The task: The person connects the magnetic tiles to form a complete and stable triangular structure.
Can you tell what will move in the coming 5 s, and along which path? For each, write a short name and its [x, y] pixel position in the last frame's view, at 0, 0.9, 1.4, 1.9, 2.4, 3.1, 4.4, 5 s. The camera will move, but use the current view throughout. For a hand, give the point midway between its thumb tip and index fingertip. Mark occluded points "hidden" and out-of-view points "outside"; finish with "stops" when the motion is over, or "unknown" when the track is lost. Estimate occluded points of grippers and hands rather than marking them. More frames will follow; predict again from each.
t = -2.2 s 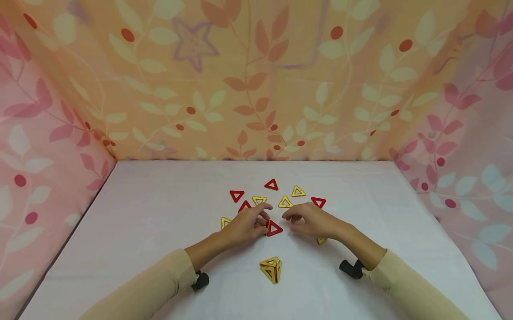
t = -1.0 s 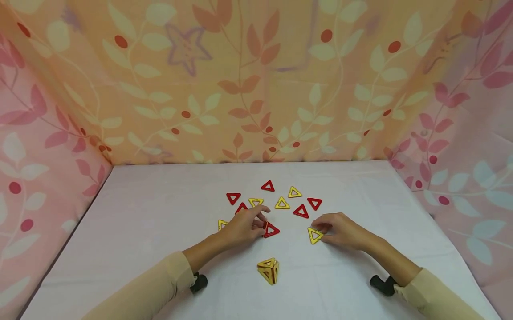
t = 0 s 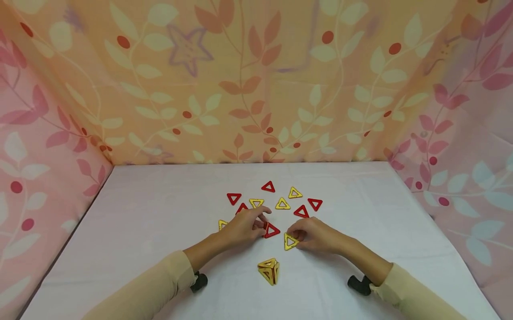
yellow triangle tile: [289, 242] [281, 243] [279, 244] [278, 243] [275, 241] [274, 240] [271, 233] [271, 231]
right hand: [290, 242] [282, 245] [280, 248] [280, 246] [277, 247] [276, 245] [274, 236] [272, 232]

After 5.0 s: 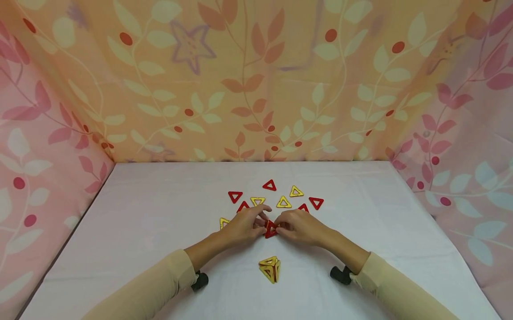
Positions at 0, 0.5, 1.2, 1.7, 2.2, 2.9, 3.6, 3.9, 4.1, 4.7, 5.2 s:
yellow triangle tile: [284, 203] [284, 203] [284, 203] [284, 203] [284, 203] [284, 203] [283, 206] [283, 211] [283, 213] [282, 221] [280, 224]
right hand: [274, 231] [274, 231] [275, 232] [272, 237] [279, 225] [282, 204] [278, 206] [279, 210] [280, 212] [279, 221] [278, 224]

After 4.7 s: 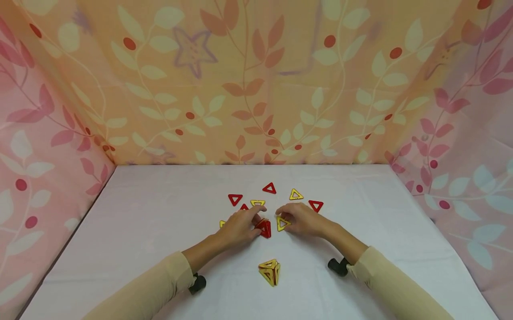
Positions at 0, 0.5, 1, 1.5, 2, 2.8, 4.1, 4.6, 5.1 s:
yellow triangle tile: [281, 224] [280, 227] [277, 228] [276, 228] [275, 228] [274, 226] [271, 225] hidden hidden
right hand: [279, 224] [277, 227] [275, 229] [275, 229] [274, 227] [271, 228] [268, 228] stops

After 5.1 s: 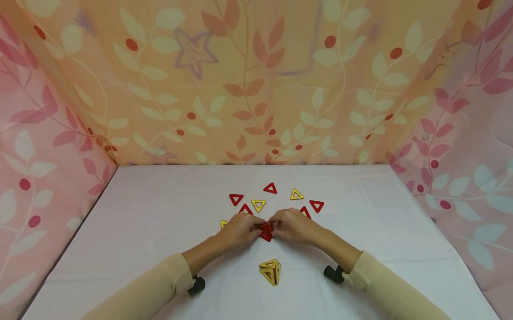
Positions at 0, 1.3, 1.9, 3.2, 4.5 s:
joined pair of red triangle tiles: [266, 231] [269, 246] stops
yellow triangle tile: [224, 226] [224, 226] hidden [236, 227] [259, 223]
red triangle tile: [305, 212] [305, 212] hidden [298, 215] [280, 221]
left hand: [265, 230] [266, 247] [249, 230] [235, 226] [257, 221]
right hand: [268, 231] [272, 245] [289, 226] [297, 215] [278, 220]

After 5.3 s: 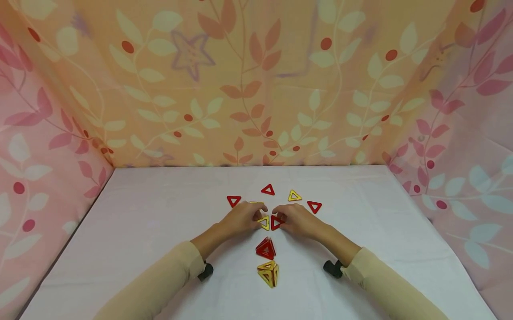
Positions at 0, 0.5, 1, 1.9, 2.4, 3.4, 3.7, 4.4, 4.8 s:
red triangle tile: [243, 213] [243, 213] [243, 213] [243, 213] [243, 213] [243, 213] [243, 213] [247, 223] [251, 228]
left hand: [264, 221] [264, 219] [264, 217] [265, 214] [264, 214] [248, 208] [242, 211] [245, 220] [250, 225]

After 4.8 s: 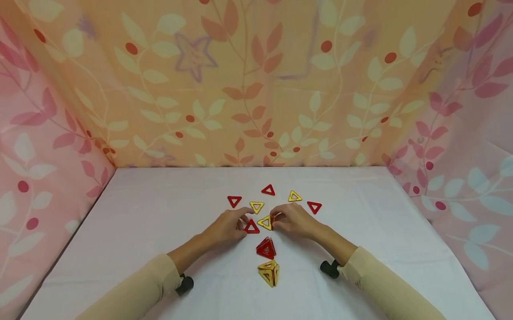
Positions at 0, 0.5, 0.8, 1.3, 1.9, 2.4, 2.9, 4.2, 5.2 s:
red triangle tile: [252, 228] [256, 231] [258, 231] [259, 232] [261, 231] [261, 230] [261, 230] [265, 226] hidden
left hand: [250, 225] [255, 229] [257, 229] [258, 230] [259, 229] [260, 229] [260, 228] [267, 215] [266, 215]

